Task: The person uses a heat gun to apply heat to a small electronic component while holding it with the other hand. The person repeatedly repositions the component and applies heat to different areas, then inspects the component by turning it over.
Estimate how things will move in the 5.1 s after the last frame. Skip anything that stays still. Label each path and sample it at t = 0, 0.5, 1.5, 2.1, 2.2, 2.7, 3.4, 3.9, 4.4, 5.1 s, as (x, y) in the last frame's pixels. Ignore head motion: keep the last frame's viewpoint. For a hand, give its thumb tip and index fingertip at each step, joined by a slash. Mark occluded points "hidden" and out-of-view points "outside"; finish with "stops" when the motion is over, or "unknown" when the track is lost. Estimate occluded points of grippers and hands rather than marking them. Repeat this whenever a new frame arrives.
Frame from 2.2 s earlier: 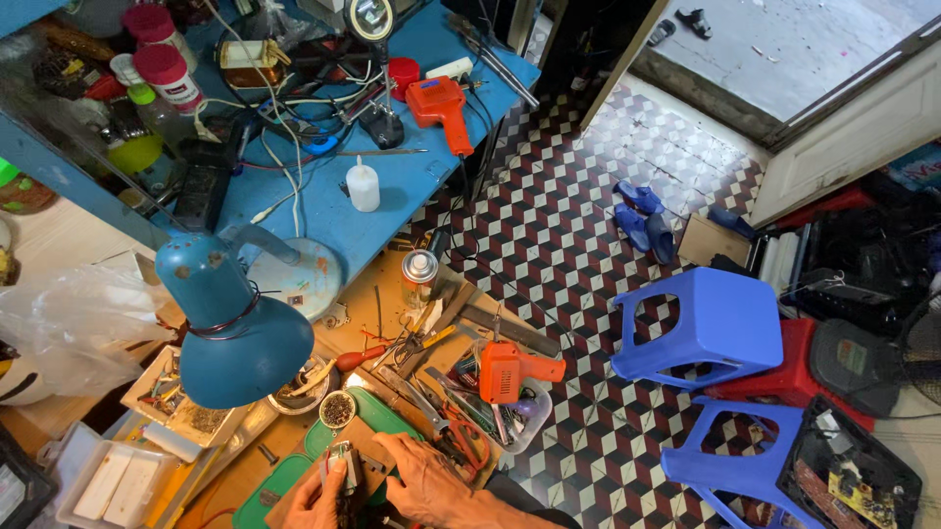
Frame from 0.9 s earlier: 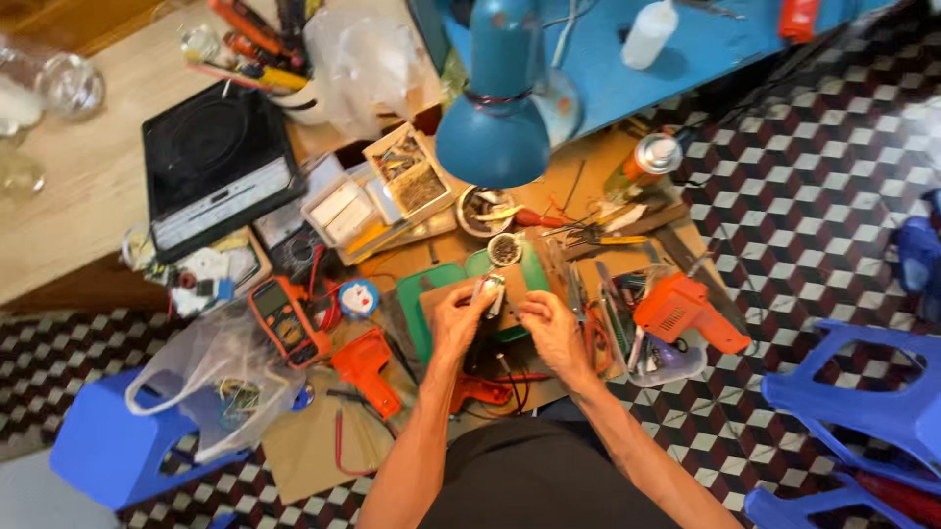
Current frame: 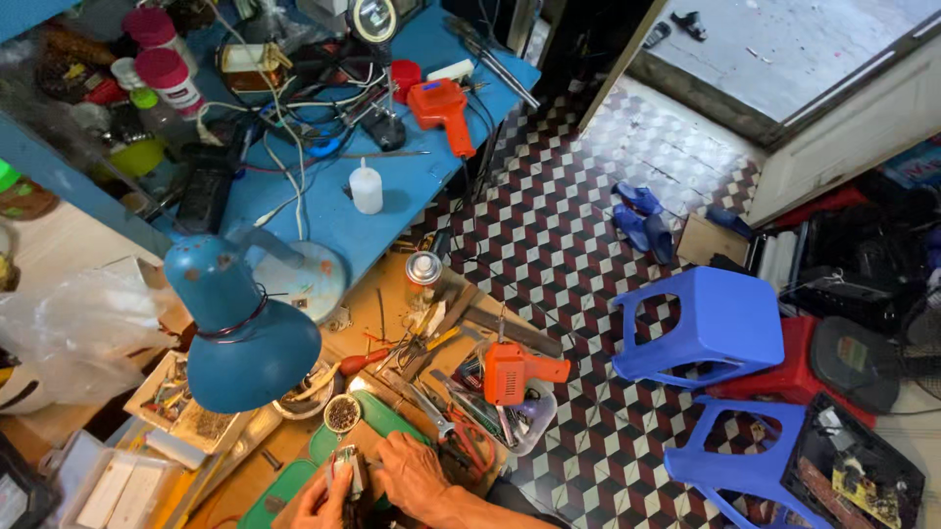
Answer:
small metal transformer with wires: (347, 467) (345, 465) (371, 451) (360, 451) (359, 452) (345, 465) (341, 471) (332, 483) (353, 474) (358, 467)
left hand: (340, 468)/(331, 466) (345, 457)/(343, 445) (366, 454)/(365, 445) (337, 462)/(354, 447) (334, 466)/(352, 448) (327, 476)/(343, 453) (319, 481)/(341, 457) (323, 489)/(340, 469) (328, 484)/(352, 468) (360, 463)/(344, 468)
right hand: (380, 476)/(381, 457) (381, 467)/(391, 444) (390, 456)/(384, 452) (366, 464)/(374, 441) (361, 466)/(369, 443) (347, 485)/(350, 457) (350, 493)/(346, 462) (337, 507)/(329, 466) (369, 488)/(364, 462) (383, 481)/(371, 470)

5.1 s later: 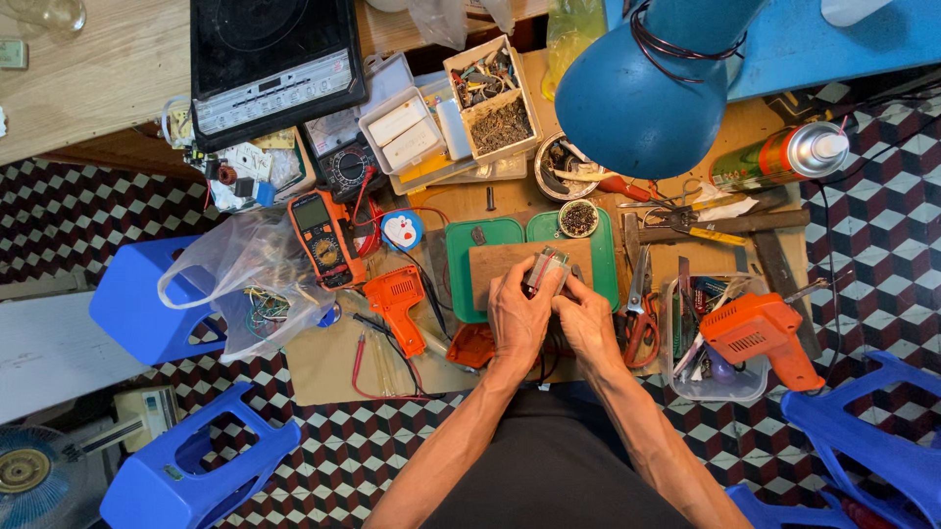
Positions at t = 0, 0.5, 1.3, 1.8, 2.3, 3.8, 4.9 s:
small metal transformer with wires: (547, 272) (544, 273) (543, 274) (548, 276) (547, 278) (539, 285) (549, 314)
left hand: (558, 274)/(537, 261) (553, 275)/(535, 262) (554, 277)/(533, 263) (528, 266)/(530, 261) (533, 274)/(532, 271) (549, 298)/(527, 272) (535, 331)/(538, 290)
right hand: (554, 301)/(548, 280) (584, 255)/(574, 261) (567, 257)/(565, 265) (583, 276)/(580, 282) (562, 274)/(568, 282) (536, 293)/(552, 270) (549, 340)/(558, 293)

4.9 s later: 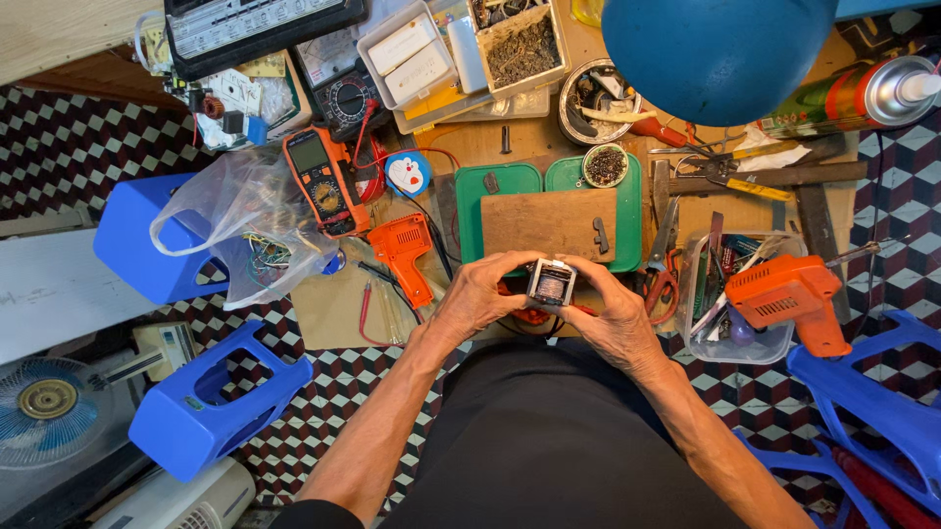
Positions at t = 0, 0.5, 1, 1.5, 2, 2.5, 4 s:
small metal transformer with wires: (551, 284) (541, 252) (540, 236) (542, 239) (548, 234) (547, 235) (553, 242)
left hand: (535, 301)/(541, 257) (534, 278)/(529, 237) (545, 268)/(520, 226) (513, 256)/(508, 234) (511, 274)/(514, 263) (529, 281)/(522, 265) (535, 269)/(535, 244)
right hand: (550, 311)/(563, 261) (544, 265)/(555, 239) (541, 240)/(562, 221) (563, 276)/(565, 263) (558, 269)/(557, 264) (559, 267)/(557, 267) (566, 257)/(570, 259)

